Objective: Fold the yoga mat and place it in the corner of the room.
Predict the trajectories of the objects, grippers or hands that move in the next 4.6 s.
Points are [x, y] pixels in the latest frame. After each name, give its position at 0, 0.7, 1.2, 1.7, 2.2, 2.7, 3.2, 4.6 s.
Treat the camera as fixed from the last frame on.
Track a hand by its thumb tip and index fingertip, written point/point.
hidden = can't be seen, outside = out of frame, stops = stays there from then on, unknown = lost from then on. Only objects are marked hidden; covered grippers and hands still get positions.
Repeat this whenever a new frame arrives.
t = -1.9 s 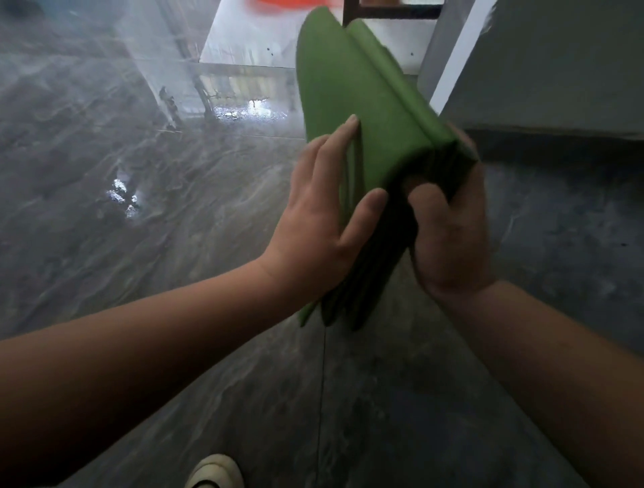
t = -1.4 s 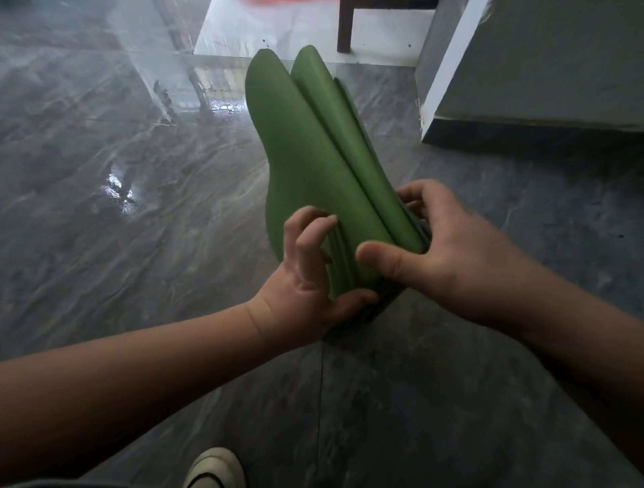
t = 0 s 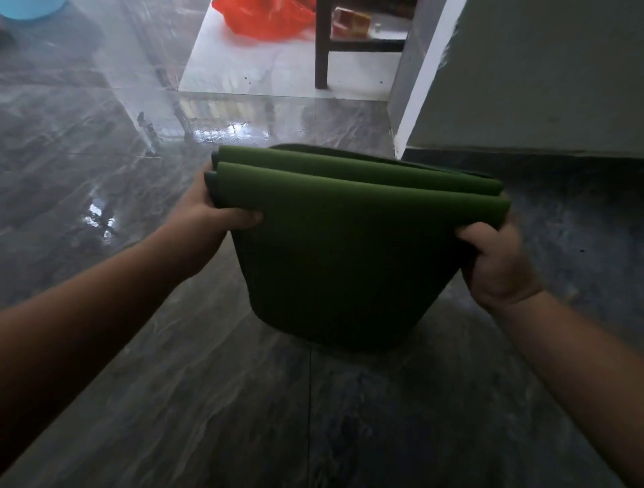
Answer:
green folded yoga mat: [354, 247] [332, 198] [333, 317] [334, 321] [334, 321] [334, 321] [334, 323] hidden
left hand: [257, 223]/[252, 176] [243, 209]/[223, 162] [243, 392]/[264, 374] [314, 383]/[323, 336] [303, 327]/[295, 256] [299, 300]/[293, 246] [279, 299]/[248, 282] unknown
right hand: [453, 231]/[453, 192] [420, 228]/[441, 188] [425, 394]/[404, 378] [367, 388]/[364, 339] [358, 329]/[368, 264] [363, 295]/[378, 252] [390, 314]/[404, 285] unknown

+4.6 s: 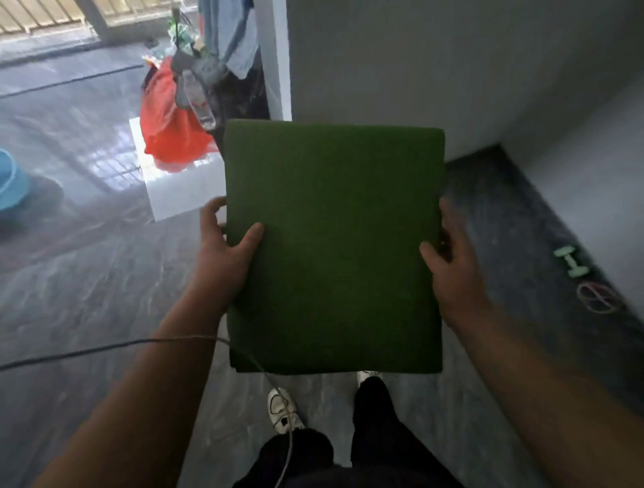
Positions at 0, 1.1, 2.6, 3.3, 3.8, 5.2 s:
green folded yoga mat: [335, 247] outside [602, 183] [524, 221] [518, 226] [518, 227]
left hand: [260, 226]/[232, 200] outside [586, 157]/[581, 144] [512, 202]/[515, 195] [509, 209]/[518, 197] [523, 212]/[528, 204]
right hand: [423, 240]/[440, 200] outside [627, 211]/outside [544, 237]/[558, 236] [535, 242]/[548, 242] [536, 228]/[547, 226]

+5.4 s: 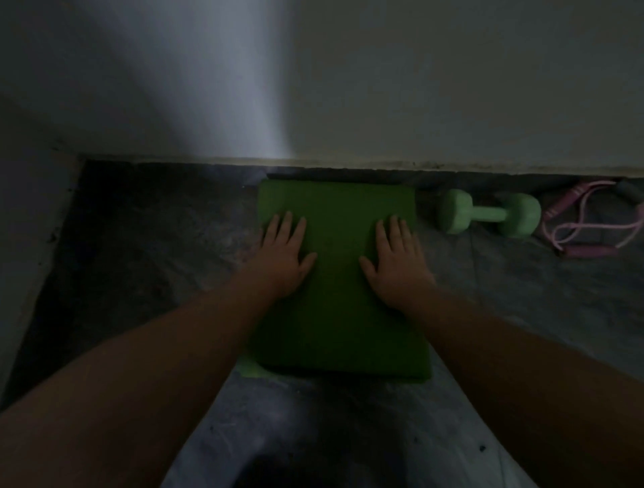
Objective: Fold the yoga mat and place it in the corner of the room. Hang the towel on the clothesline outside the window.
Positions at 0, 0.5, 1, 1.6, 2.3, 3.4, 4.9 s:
left hand: [313, 251]/[302, 216] [299, 253]/[291, 232] unknown
right hand: [362, 255]/[382, 219] [374, 264]/[385, 229] unknown

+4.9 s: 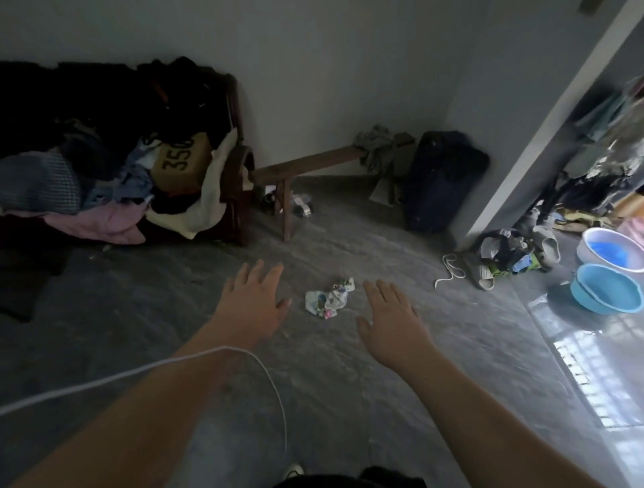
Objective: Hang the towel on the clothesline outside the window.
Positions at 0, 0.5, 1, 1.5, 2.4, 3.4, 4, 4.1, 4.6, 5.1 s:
small white cartoon-print towel: [330, 299] [330, 299] [330, 299] [330, 299] [339, 233] [418, 158] [594, 210] [620, 222] outside outside
left hand: [289, 294]/[278, 258] [318, 215]/[308, 198] [314, 251]/[312, 238] [308, 306]/[314, 298] [326, 217]/[327, 218] [465, 96]/[463, 107] [631, 153]/[642, 151] outside outside outside
right hand: [358, 311]/[368, 276] [363, 220]/[366, 204] [342, 255]/[342, 244] [323, 310]/[319, 308] [353, 225]/[348, 224] [449, 124]/[455, 114] outside outside outside outside

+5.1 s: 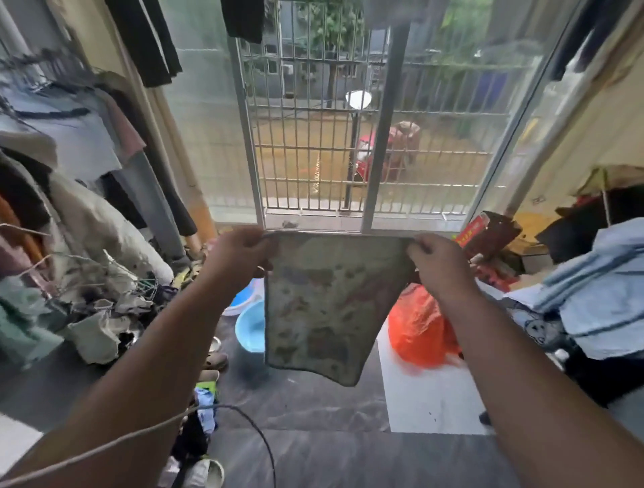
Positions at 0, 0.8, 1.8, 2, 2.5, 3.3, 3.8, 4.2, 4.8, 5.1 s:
small white cartoon-print towel: [332, 304] [354, 164] [330, 107] [329, 101] [322, 87] [314, 57] [325, 41] [327, 44] [325, 64] [324, 76]
left hand: [273, 240]/[277, 249] [321, 123]/[320, 124] [308, 79]/[309, 79] [310, 71]/[310, 73] [302, 64]/[304, 65] [298, 33]/[299, 37] [310, 6]/[310, 10] [315, 13]/[315, 9] [321, 55]/[317, 38] [317, 57]/[318, 58]
right hand: [410, 245]/[406, 256] [390, 121]/[389, 128] [355, 85]/[353, 86] [352, 76]/[351, 81] [341, 64]/[340, 69] [333, 35]/[331, 40] [344, 10]/[342, 13] [346, 20]/[344, 14] [335, 54]/[337, 42] [333, 60]/[338, 63]

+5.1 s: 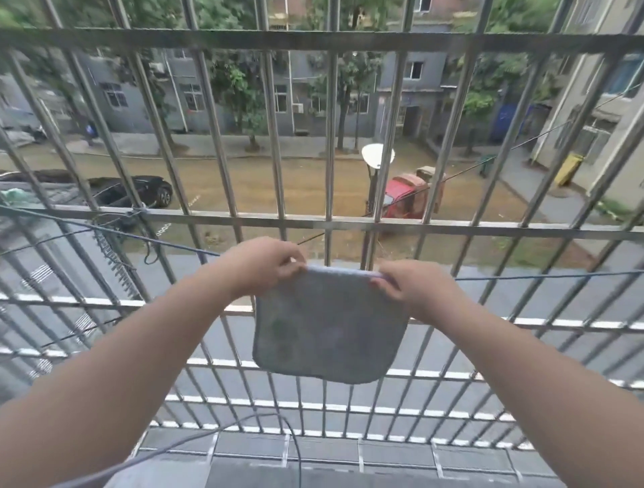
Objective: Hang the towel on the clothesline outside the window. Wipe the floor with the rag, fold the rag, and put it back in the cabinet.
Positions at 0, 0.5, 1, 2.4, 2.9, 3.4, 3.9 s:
small white cartoon-print towel: [330, 320] [342, 291] [334, 319] hidden hidden hidden hidden
left hand: [302, 263]/[305, 260] [289, 259]/[287, 259] [281, 268]/[292, 265] unknown
right hand: [372, 278]/[394, 285] [397, 260]/[389, 254] [406, 279]/[392, 279] unknown

